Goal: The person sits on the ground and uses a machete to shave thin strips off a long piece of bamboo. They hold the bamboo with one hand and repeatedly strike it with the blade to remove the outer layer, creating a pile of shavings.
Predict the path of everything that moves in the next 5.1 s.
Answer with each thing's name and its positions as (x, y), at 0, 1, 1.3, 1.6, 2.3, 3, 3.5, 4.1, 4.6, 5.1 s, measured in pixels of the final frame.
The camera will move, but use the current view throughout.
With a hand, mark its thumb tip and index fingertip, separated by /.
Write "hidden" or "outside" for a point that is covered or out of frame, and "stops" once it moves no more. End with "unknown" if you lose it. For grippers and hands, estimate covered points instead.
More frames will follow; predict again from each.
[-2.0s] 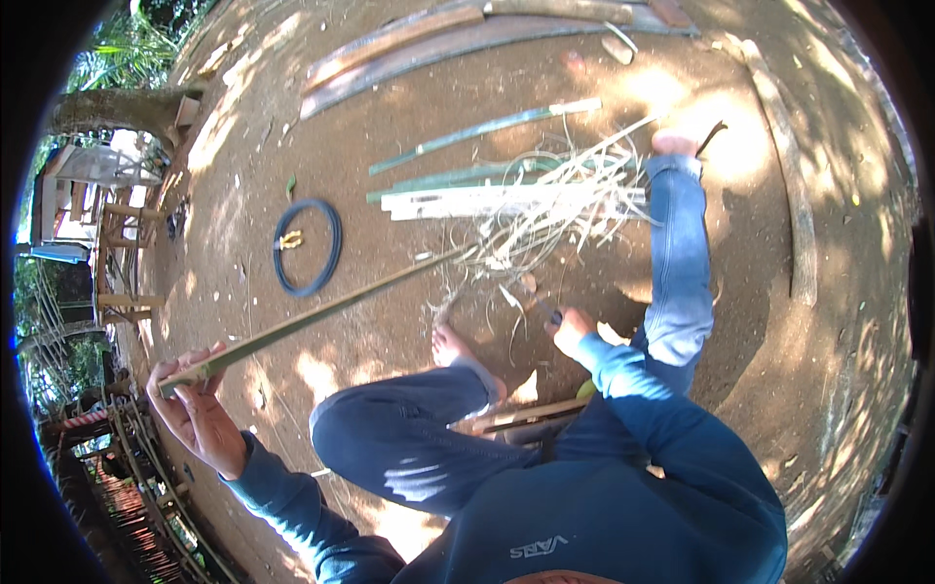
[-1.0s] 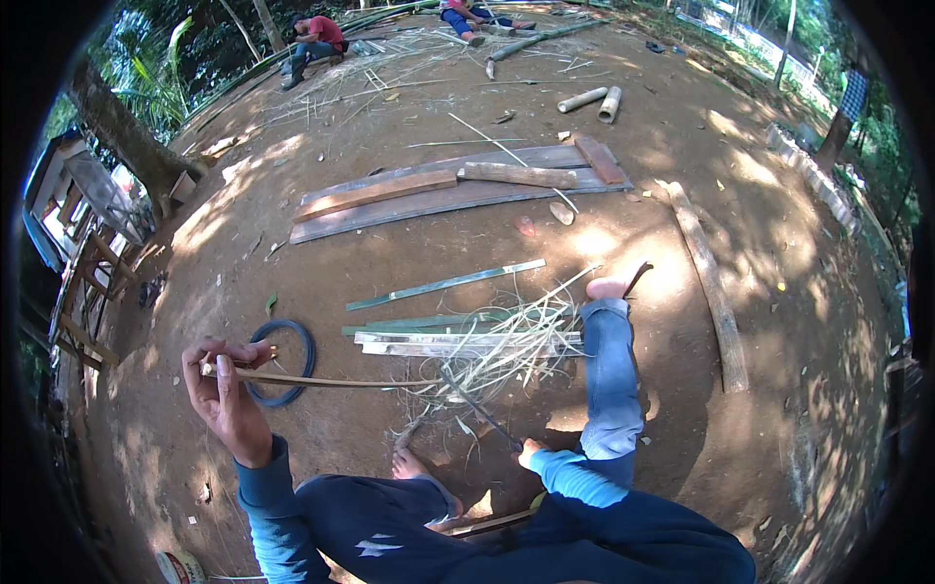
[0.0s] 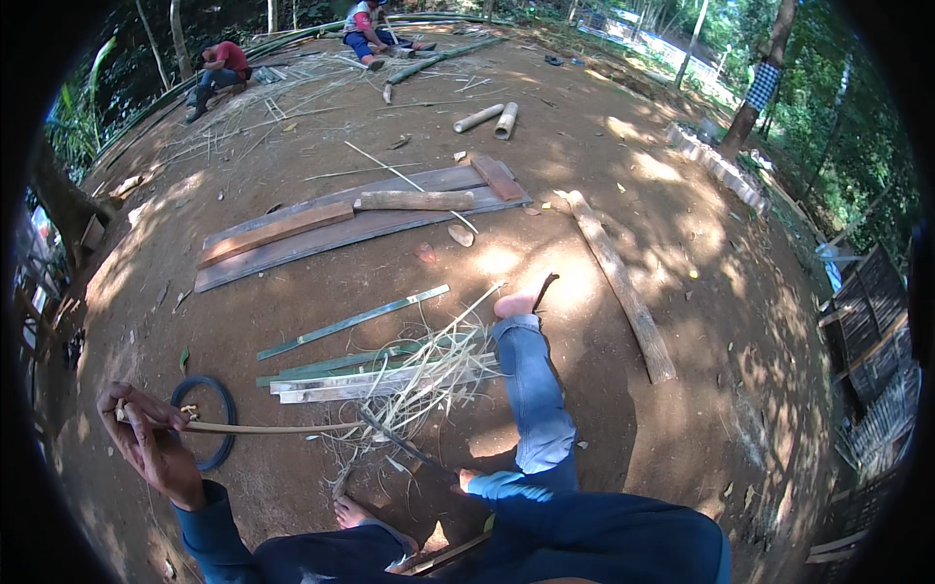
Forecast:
long bamboo strip: (256, 429) (271, 441) (265, 445) (263, 437) (263, 411) (253, 418) (248, 426) (245, 428) (260, 423) (257, 416)
machete: (405, 444) (388, 458) (366, 426) (411, 418) (420, 426) (418, 428) (411, 432) (434, 445) stops
left hand: (127, 411)/(123, 381) (133, 402)/(126, 387) (137, 410)/(135, 393) (132, 401)/(134, 389) (141, 365)/(145, 364) (146, 362)/(148, 363) (141, 371)/(145, 372) (141, 382)/(146, 381) (135, 362)/(141, 368) (142, 344)/(148, 351)
right hand: (449, 489)/(454, 473) (411, 492)/(426, 485) (408, 486)/(423, 491) (429, 467)/(438, 473) (441, 478)/(447, 485) (441, 479)/(439, 482) (440, 475)/(433, 487) (446, 476)/(450, 484) (440, 480)/(451, 489) (436, 485)/(450, 484)

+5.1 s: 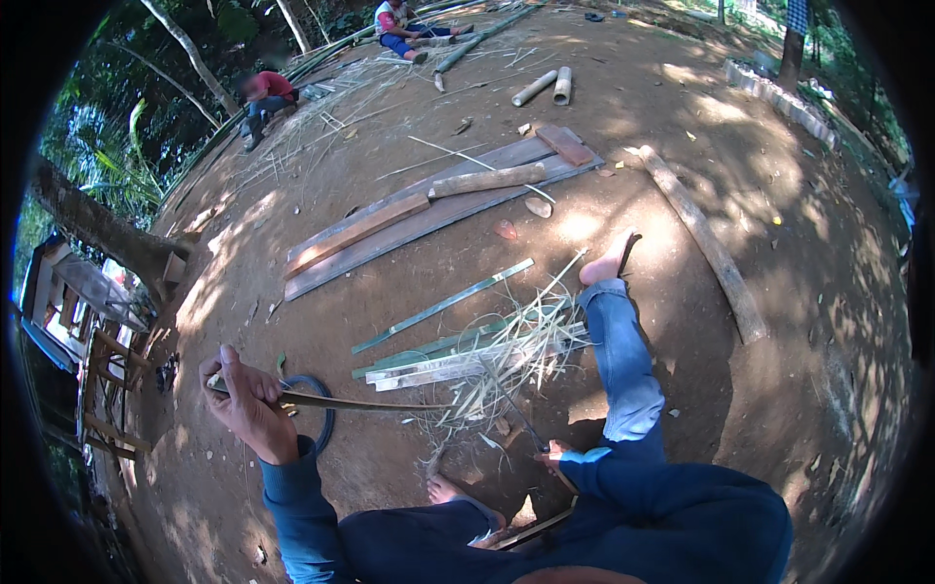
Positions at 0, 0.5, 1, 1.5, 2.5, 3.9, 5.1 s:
long bamboo strip: (333, 403) (318, 401) (298, 439) (293, 509) (337, 452) (307, 476) (325, 449)
machete: (526, 423) (522, 411) (475, 390) (424, 401) (409, 443) (349, 441) (346, 443)
left hand: (221, 354)/(229, 360) (225, 355)/(233, 361) (244, 388)/(247, 393) (242, 465)/(251, 461) (234, 461)/(255, 448) (238, 509)/(254, 498) (240, 478)/(261, 469)
right hand: (530, 458)/(545, 457) (536, 450)/(547, 457) (506, 454)/(520, 459) (480, 478)/(498, 475) (455, 495)/(473, 484) (429, 493)/(448, 484) (435, 492)/(446, 482)

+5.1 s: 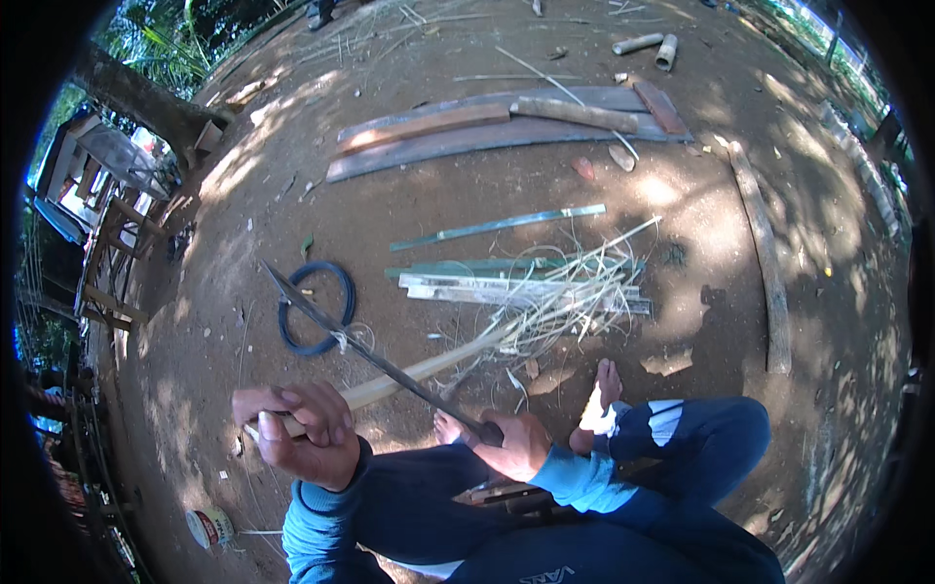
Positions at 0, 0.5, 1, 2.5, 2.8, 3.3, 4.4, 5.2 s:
long bamboo strip: (383, 385) (398, 395) (403, 386) (396, 400) (403, 393) (408, 384) (401, 382) (385, 382)
machete: (377, 361) (351, 403) (458, 352) (429, 365) (419, 366) (489, 353) (483, 350) (485, 360)
left hand: (254, 417)/(285, 404) (228, 462)/(265, 446) (213, 457)/(258, 440) (217, 480)/(271, 476) (215, 474)/(270, 473) (208, 461)/(257, 465) (203, 427)/(244, 436) (183, 414)/(218, 417)
right hand: (470, 436)/(481, 426) (467, 449)/(472, 438) (511, 406)/(518, 407) (489, 423)/(496, 419) (497, 421)/(505, 419) (524, 407)/(533, 407) stops

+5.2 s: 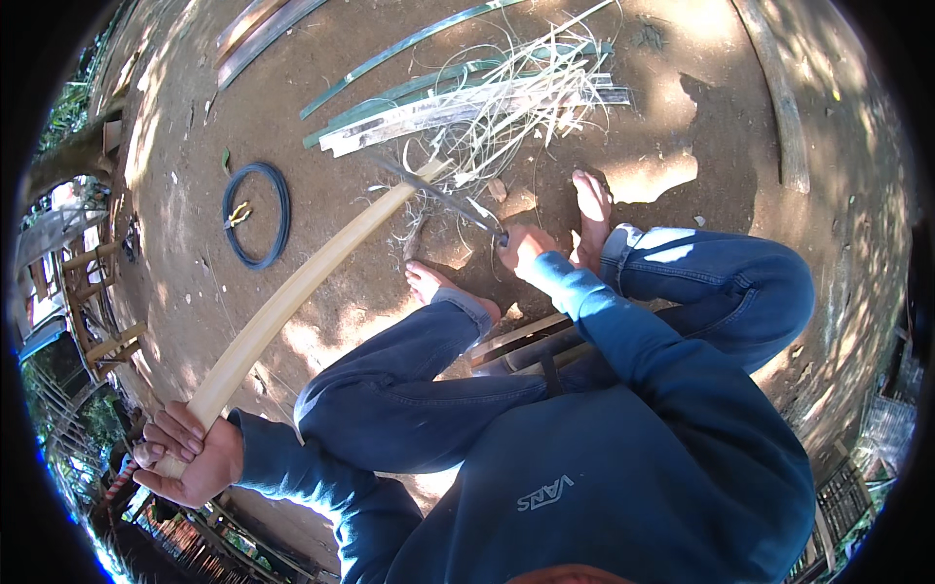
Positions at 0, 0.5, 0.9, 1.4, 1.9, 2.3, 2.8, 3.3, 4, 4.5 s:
long bamboo strip: (299, 288) (279, 302) (277, 304) (275, 305) (280, 302) (278, 313) (277, 316) (282, 308) (282, 303) (275, 284)
machete: (438, 194) (422, 210) (405, 220) (414, 225) (342, 275) (317, 296) (395, 220) (390, 227) (412, 213) (455, 201)
left hand: (141, 456)/(161, 439) (141, 462)/(161, 447) (140, 457)/(160, 440) (139, 455)/(155, 438) (141, 457)/(157, 438) (143, 467)/(160, 446) (145, 474)/(161, 452) (147, 475)/(163, 453) (141, 466)/(157, 447) (120, 421)/(137, 408)
right hand: (504, 244)/(512, 239) (499, 252)/(508, 246) (479, 265)/(490, 259) (499, 262)/(508, 255) (447, 297)/(453, 282) (438, 303)/(424, 277) (461, 266)/(470, 261) (463, 266)/(472, 258) (476, 258)/(484, 250) (504, 250)/(510, 243)

